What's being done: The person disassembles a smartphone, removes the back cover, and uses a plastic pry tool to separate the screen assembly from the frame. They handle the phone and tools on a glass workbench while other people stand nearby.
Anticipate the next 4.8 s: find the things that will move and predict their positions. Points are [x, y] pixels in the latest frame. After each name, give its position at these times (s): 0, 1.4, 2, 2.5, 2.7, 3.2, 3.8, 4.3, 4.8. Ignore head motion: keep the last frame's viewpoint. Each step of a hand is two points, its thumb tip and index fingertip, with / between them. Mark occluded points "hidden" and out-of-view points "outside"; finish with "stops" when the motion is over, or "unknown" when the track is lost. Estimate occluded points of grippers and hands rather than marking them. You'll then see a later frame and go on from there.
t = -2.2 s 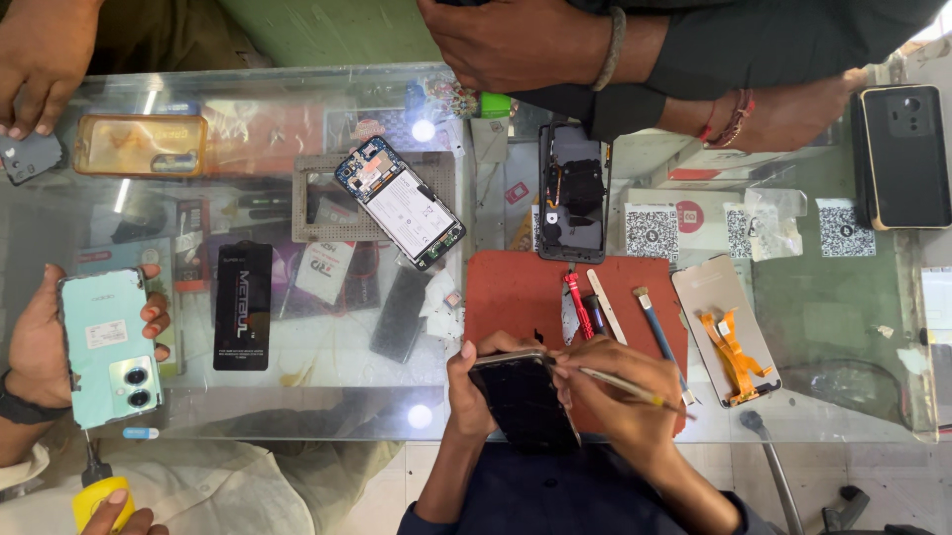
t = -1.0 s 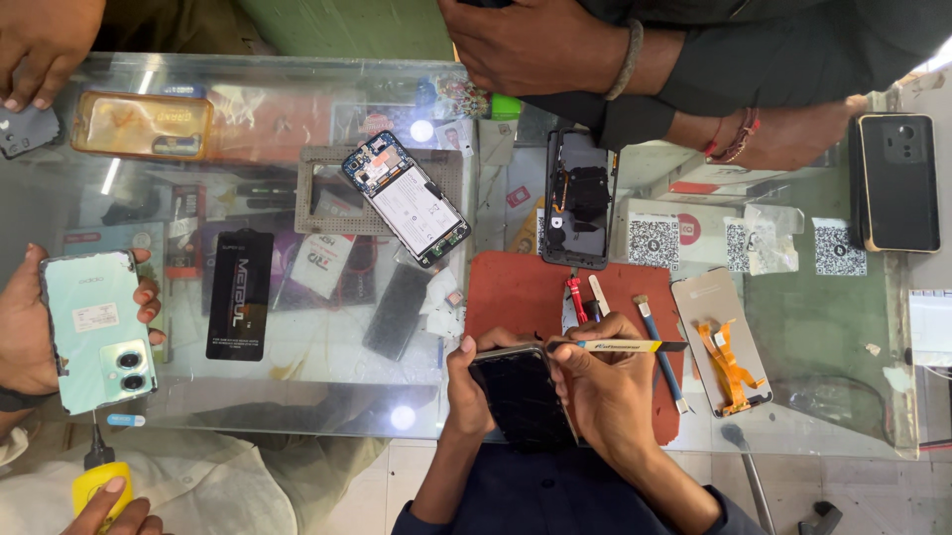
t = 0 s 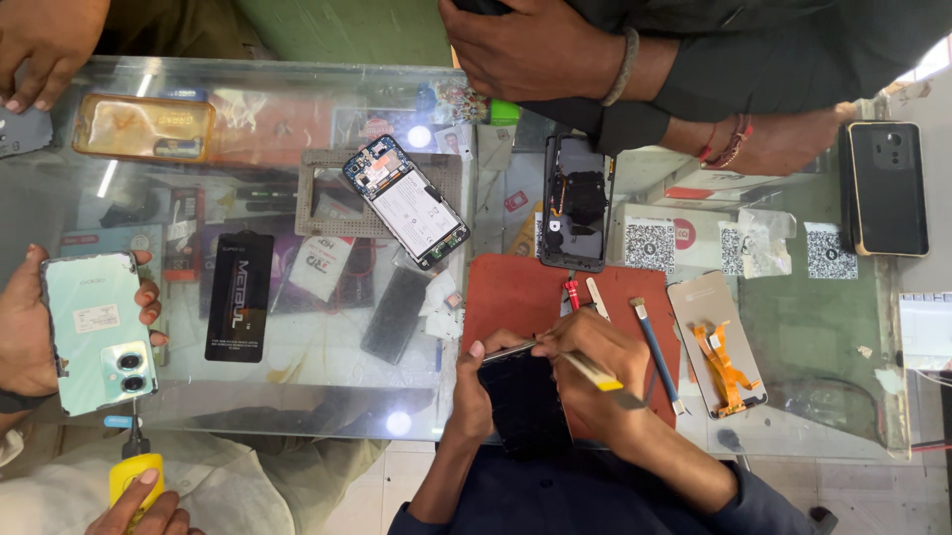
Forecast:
black smartphone with cracked screen: [525, 398] [533, 384] [549, 401] [540, 406] [551, 414] [529, 407] [503, 419] [499, 425] [490, 435]
flat pry tool with yellow band: [599, 377] [648, 319] [667, 381] [611, 467] [614, 373] [613, 352] [603, 344] [567, 394] [578, 395]
left hand: [475, 340]/[526, 357] [497, 329]/[555, 355] [515, 347]/[584, 383] [513, 363]/[567, 379] [509, 369]/[576, 376] [493, 324]/[559, 365] [519, 321]/[569, 374] [508, 315]/[554, 371] [492, 321]/[545, 388]
right hand: [552, 342]/[558, 351] [602, 340]/[596, 334] [604, 388]/[613, 380] [558, 396]/[578, 399] [574, 379]/[584, 377] [573, 363]/[575, 360] [567, 353]/[570, 347] [540, 402]/[533, 376] [529, 403]/[535, 387]

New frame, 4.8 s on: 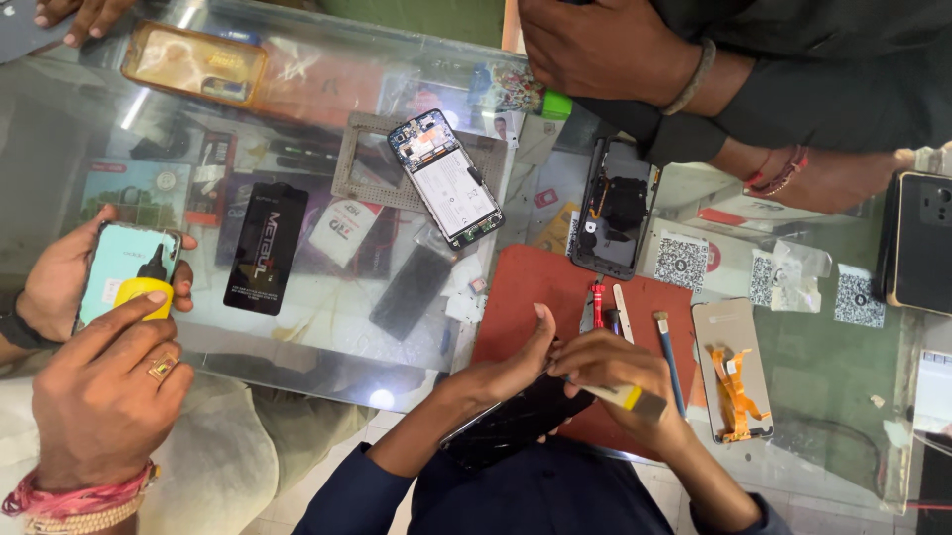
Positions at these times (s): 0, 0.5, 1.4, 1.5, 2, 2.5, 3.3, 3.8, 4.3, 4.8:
black smartphone with cracked screen: [516, 421] [515, 438] [548, 356] [534, 356] [544, 353] [541, 357] [551, 361] [545, 367] [496, 400] [520, 401]
flat pry tool with yellow band: [620, 394] [607, 450] [678, 390] [652, 400] [639, 428] [649, 377] [670, 371] [668, 384] [581, 479] [654, 412]
left hand: [537, 308]/[574, 384] [551, 318]/[567, 398] [464, 327]/[501, 310] [497, 340]/[501, 313] [539, 337]/[526, 326] [534, 349]/[528, 337] [548, 354]/[550, 342] [546, 361]/[547, 349] [511, 398]/[508, 386] [523, 400]/[517, 386]
right hand: [567, 394]/[578, 379] [557, 432]/[572, 415] [635, 364]/[649, 368] [619, 367]/[628, 372] [607, 376]/[628, 376] [604, 357]/[611, 358] [613, 361]/[633, 365] [612, 371]/[632, 374] [550, 396]/[566, 426] [581, 398]/[606, 392]

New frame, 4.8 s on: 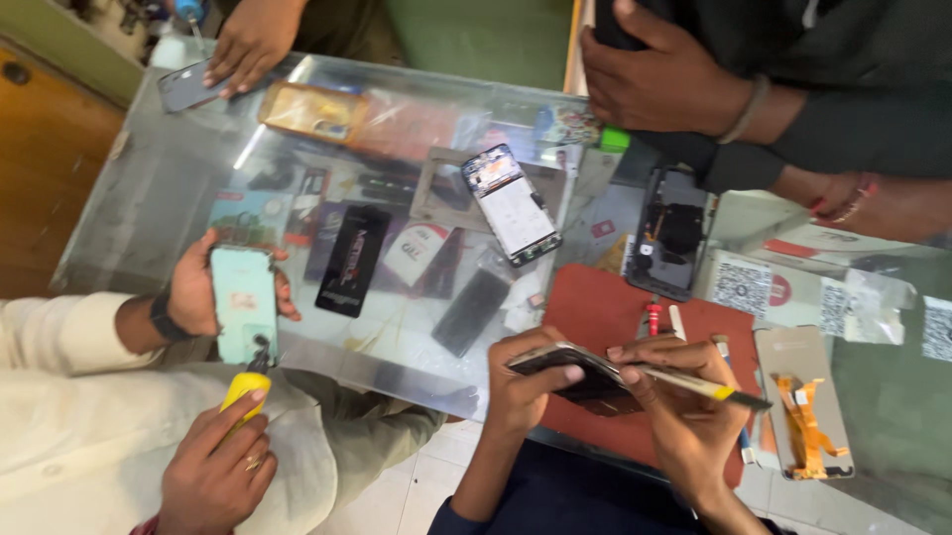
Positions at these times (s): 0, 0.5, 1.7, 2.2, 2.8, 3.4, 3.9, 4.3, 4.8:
black smartphone with cracked screen: [574, 376] [608, 378] [602, 370] [591, 370] [579, 364] [579, 364] [582, 352] [576, 351] [586, 341]
flat pry tool with yellow band: [696, 385] [745, 402] [696, 422] [600, 354] [596, 321] [652, 333] [647, 344] stops
hollow phone back frame: hidden [595, 381] [583, 364] [485, 338] [491, 331] stops
black motherboard cover: hidden [584, 336] [591, 330] [587, 324] [563, 318] [492, 303] stops
left hand: [577, 373]/[572, 360] [638, 433]/[648, 427] [628, 412]/[591, 347] [479, 348]/[491, 322] [543, 353]/[524, 311] [503, 323]/[476, 294] [579, 409]/[559, 347] [575, 422]/[549, 345] [584, 412]/[555, 334]
right hand: [629, 371]/[651, 365] [727, 406]/[705, 394] [690, 413]/[688, 413] [605, 367]/[604, 339] [570, 337]/[569, 330] [657, 348]/[675, 326] [611, 337]/[610, 329] [599, 335]/[610, 332] [612, 329]/[626, 317]

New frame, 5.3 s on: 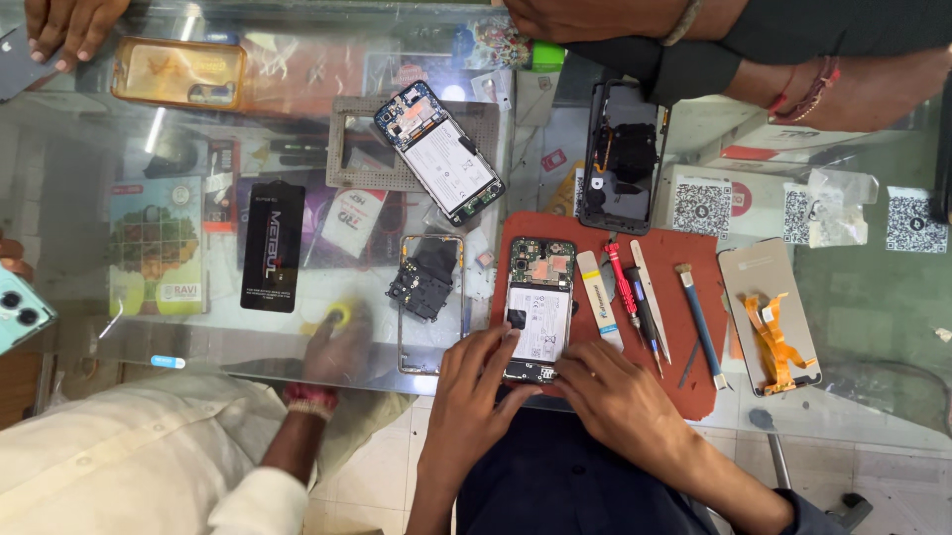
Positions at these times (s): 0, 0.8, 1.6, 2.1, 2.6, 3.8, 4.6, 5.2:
black smartphone with cracked screen: [537, 311] [536, 315] [541, 310] [542, 314] [544, 312] [550, 297] [509, 311] [546, 344]
flat pry tool with yellow band: [599, 300] [599, 300] [599, 300] [599, 300] [599, 300] [599, 300] [646, 305] [686, 310]
small black speaker module: [531, 372] [531, 372] [543, 373] [532, 355] [524, 342] [419, 338] stops
left hand: [537, 391]/[515, 334] [530, 395]/[524, 374] [525, 390]/[523, 365] [529, 368]/[519, 367] [540, 360]/[513, 347] [271, 326]/[291, 340] [298, 339]/[298, 303] [283, 331]/[281, 309]
right hand: [562, 387]/[563, 368] [576, 394]/[571, 385] [581, 399]/[569, 382] [580, 376]/[580, 352] [589, 388]/[566, 374] [656, 333]/[655, 321] [650, 338]/[658, 317] [662, 338]/[673, 313]

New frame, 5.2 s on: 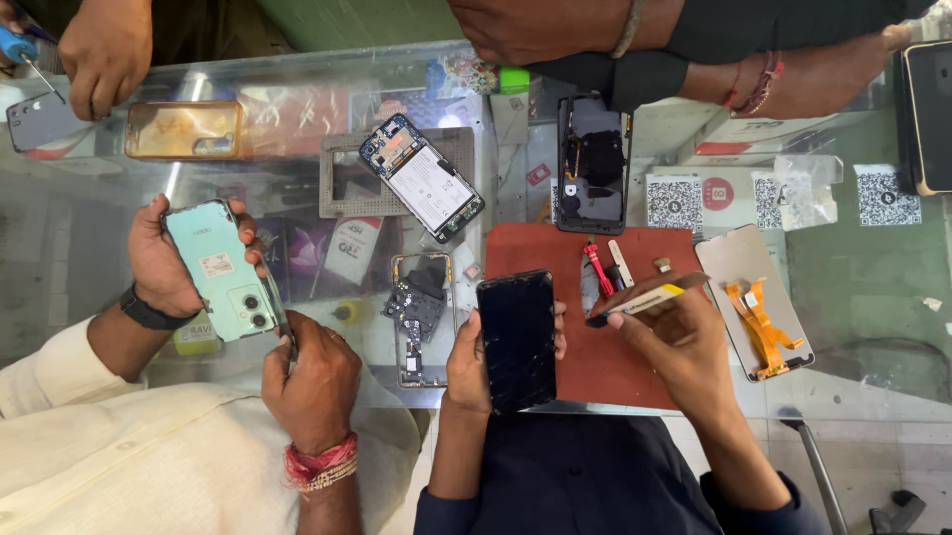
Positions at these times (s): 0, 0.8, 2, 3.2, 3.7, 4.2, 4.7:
black smartphone with cracked screen: [518, 340] [532, 348] [531, 366] [520, 366] [528, 372] [532, 380] [525, 383]
flat pry tool with yellow band: [649, 297] [603, 271] [560, 318] [567, 304] [554, 332] [542, 278] [537, 291]
left hand: [273, 346]/[270, 326] [274, 342]/[273, 324] [276, 344]/[280, 325] [453, 334]/[481, 321] [490, 334]/[539, 344] [497, 342]/[550, 354] [171, 167]/[263, 192]
right hand: [617, 322]/[625, 298] [571, 281]/[568, 275] [553, 328]/[536, 299] [539, 304]/[528, 301] [520, 325]/[516, 305] [536, 298]/[531, 297] [531, 304]/[519, 303]

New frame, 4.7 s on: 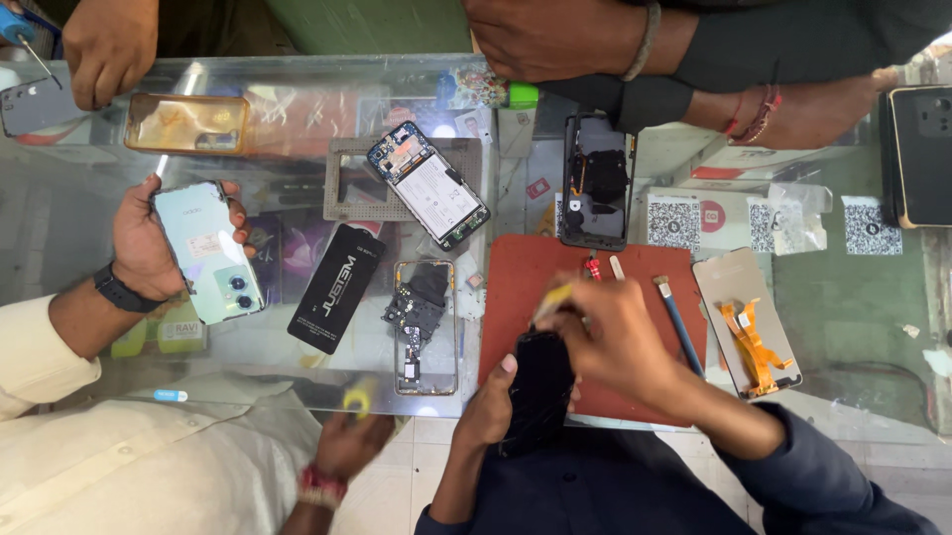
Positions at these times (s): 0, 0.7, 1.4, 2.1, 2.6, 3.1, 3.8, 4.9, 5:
black smartphone with cracked screen: [537, 392] [539, 391] [527, 328] [522, 337] [517, 329] [520, 325] [513, 369] [552, 390] [551, 385]
flat pry tool with yellow band: [553, 302] [537, 284] [600, 318] [573, 321] [560, 327] [553, 326] [634, 304] [617, 295] [608, 289]
left hand: [199, 161]/[288, 191] [151, 135]/[254, 168] [264, 305]/[247, 268] [274, 342]/[273, 319] [261, 346]/[274, 324] [294, 343]/[287, 318] [301, 340]/[290, 315] [311, 339]/[300, 312] [313, 338]/[302, 312]
right hand: [552, 314]/[541, 312] [533, 320]/[525, 311] [543, 351]/[552, 311] [534, 361]/[533, 287] [540, 336]/[530, 295] [540, 330]/[532, 311] [600, 307]/[575, 296] [591, 325]/[598, 322] [587, 317]/[596, 314]

